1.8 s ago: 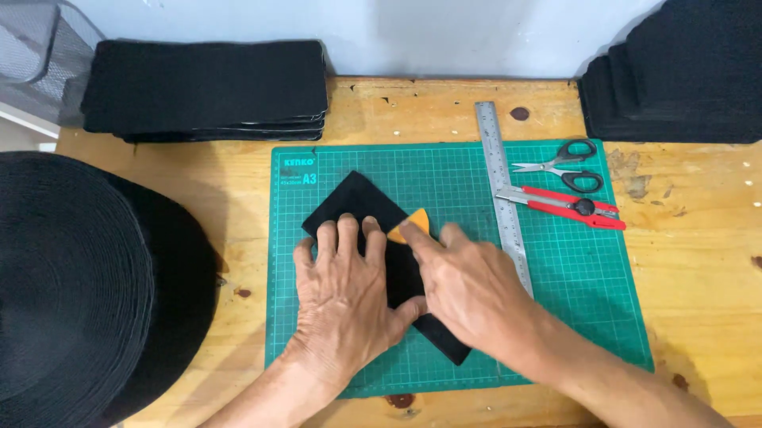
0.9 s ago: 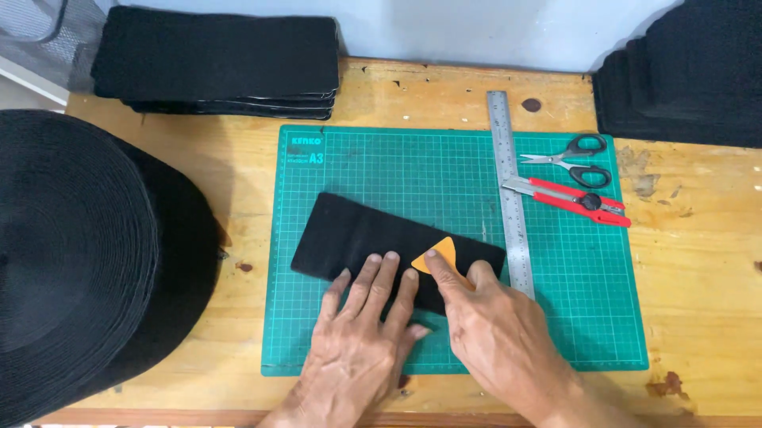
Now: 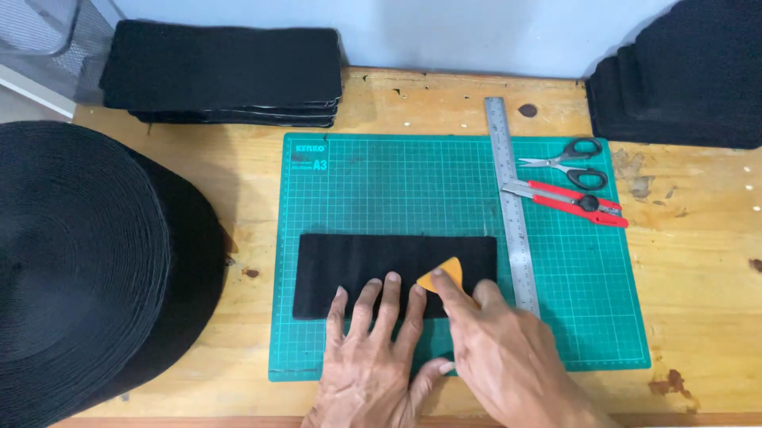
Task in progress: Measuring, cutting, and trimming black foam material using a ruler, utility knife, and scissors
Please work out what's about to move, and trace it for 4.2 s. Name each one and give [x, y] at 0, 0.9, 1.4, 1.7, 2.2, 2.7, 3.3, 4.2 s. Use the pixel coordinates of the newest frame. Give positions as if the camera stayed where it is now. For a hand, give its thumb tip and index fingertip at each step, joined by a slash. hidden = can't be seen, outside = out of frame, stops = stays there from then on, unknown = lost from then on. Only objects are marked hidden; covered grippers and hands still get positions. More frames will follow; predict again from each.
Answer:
black foam strip: [396, 269] [398, 273] [402, 274] [402, 279] [402, 277] [384, 240] [413, 280] [444, 292]
orange plastic scraper: [443, 276] [456, 248] [481, 260] [487, 243] [488, 240] [473, 252] [460, 238] [456, 242]
left hand: [451, 363]/[419, 289] [465, 362]/[425, 289] [474, 367]/[446, 285] [474, 367]/[450, 286] [469, 360]/[448, 284] [428, 282]/[416, 258] [450, 335]/[423, 279] [456, 321]/[436, 267]
right hand: [452, 318]/[438, 273] [459, 284]/[448, 243] [483, 298]/[473, 254] [492, 271]/[475, 234] [498, 267]/[476, 234] [483, 284]/[467, 248] [469, 271]/[454, 234] [466, 277]/[449, 237]

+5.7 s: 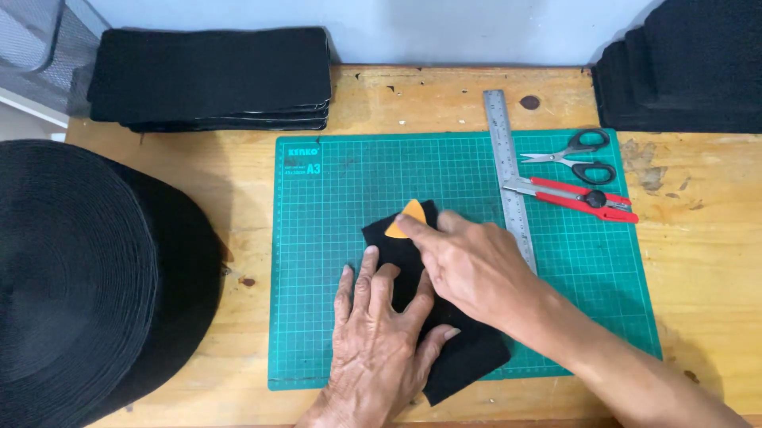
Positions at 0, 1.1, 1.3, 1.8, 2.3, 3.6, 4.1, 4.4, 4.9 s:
black foam strip: [433, 301] [432, 305] [432, 307] [434, 307] [431, 297] [428, 215] [409, 223] [414, 176] [417, 193]
orange plastic scraper: [408, 221] [399, 244] [379, 231] [400, 238] [581, 229] [690, 298] stops
black-handled scissors: [571, 157] [571, 157] [571, 157] [571, 157] [571, 157] [571, 157] [570, 155] [573, 148] [521, 189]
left hand: [453, 328]/[430, 272] [452, 328]/[425, 278] [451, 329]/[424, 290] [451, 332]/[423, 279] [445, 324]/[412, 253] [410, 203]/[425, 184] [393, 201]/[392, 198] [428, 226]/[378, 136] [418, 224]/[422, 195]
right hand: [422, 246]/[394, 219] [423, 277]/[392, 245] [400, 261]/[369, 231] [416, 265]/[390, 238] [579, 253]/[592, 224] [526, 173]/[518, 145] [598, 171]/[593, 142] [596, 169]/[599, 148] [492, 218]/[499, 211]

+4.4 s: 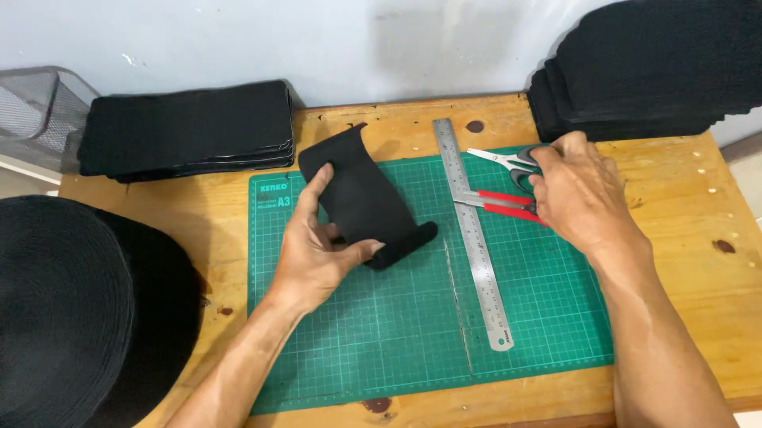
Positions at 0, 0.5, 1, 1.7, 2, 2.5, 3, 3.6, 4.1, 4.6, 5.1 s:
black foam strip: [363, 200] [367, 215] [377, 227] [416, 219] [418, 202] [416, 189] [423, 182] [423, 177] [375, 156] [322, 119] [330, 123]
black-handled scissors: [513, 163] [456, 203] [446, 206] [458, 188] [470, 176] [463, 177] [486, 165] [474, 167] [465, 175] [434, 222] [429, 221]
left hand: [380, 244]/[330, 168] [372, 243]/[370, 216] [425, 250]/[398, 217] [440, 250]/[436, 244] [435, 238]/[419, 221] [421, 201]/[402, 208] [424, 214]/[428, 205] [450, 233]/[452, 219] [426, 201]/[411, 173] [389, 169]/[364, 135] [392, 177]/[372, 141]
right hand: [535, 179]/[536, 161] [428, 230]/[443, 224] [428, 228]/[455, 196] [438, 215]/[467, 182] [447, 202]/[477, 164] [441, 207]/[478, 166] [467, 191]/[508, 158] [457, 194]/[494, 158] [445, 200]/[470, 178] [424, 245]/[432, 262] [423, 245]/[425, 256]

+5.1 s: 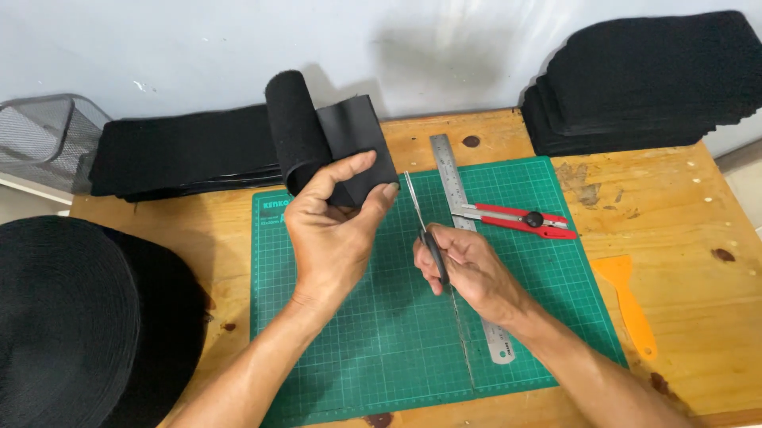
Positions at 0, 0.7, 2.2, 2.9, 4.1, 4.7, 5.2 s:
black foam strip: [329, 140] [324, 140] [409, 252] stops
black-handled scissors: [426, 233] [427, 235] [429, 251] [424, 247] stops
left hand: [389, 190]/[368, 157] [380, 186]/[361, 153] [385, 218]/[364, 183] [376, 215]/[363, 183] [385, 211]/[359, 178] [374, 216]/[360, 182] [375, 219]/[359, 181]
right hand: [419, 256]/[422, 267] [427, 252]/[411, 271] [427, 292]/[434, 269] [419, 284]/[443, 263] [422, 288]/[443, 266] stops

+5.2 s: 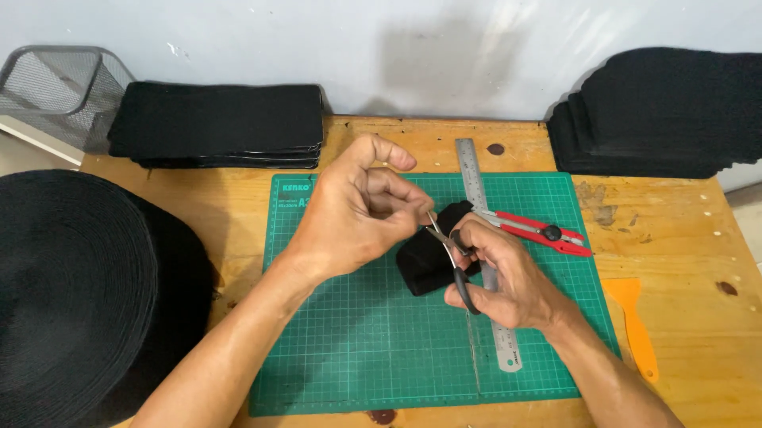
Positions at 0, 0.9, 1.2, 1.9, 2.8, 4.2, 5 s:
black-handled scissors: [451, 250] [459, 254] [469, 257] [468, 256] [448, 245] [448, 244] [443, 242]
right hand: [450, 293]/[470, 271] [463, 297]/[466, 274] [469, 289]/[464, 273] [465, 284]/[465, 272] [444, 286]/[470, 264] [442, 284]/[468, 265] [429, 278]/[468, 250]

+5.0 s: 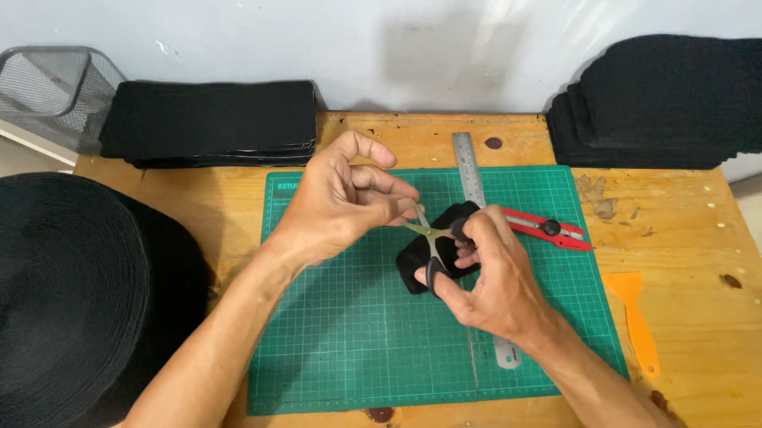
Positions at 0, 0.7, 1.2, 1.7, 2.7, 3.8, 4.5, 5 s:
black-handled scissors: [436, 239] [439, 240] [439, 241] [439, 241] [441, 230] [493, 241] [562, 175] [523, 195]
left hand: [399, 206]/[388, 167] [402, 198]/[386, 170] [399, 201]/[387, 169] [404, 190]/[386, 167] [418, 221]/[406, 185] [432, 195]/[454, 167] [416, 188]/[416, 198] [436, 211]/[435, 219]
right hand: [423, 276]/[461, 247] [433, 280]/[459, 261] [433, 281]/[458, 262] [436, 282]/[460, 266] [434, 255]/[469, 227] [546, 237]/[508, 315] [590, 196]/[520, 217] [485, 224]/[515, 194]

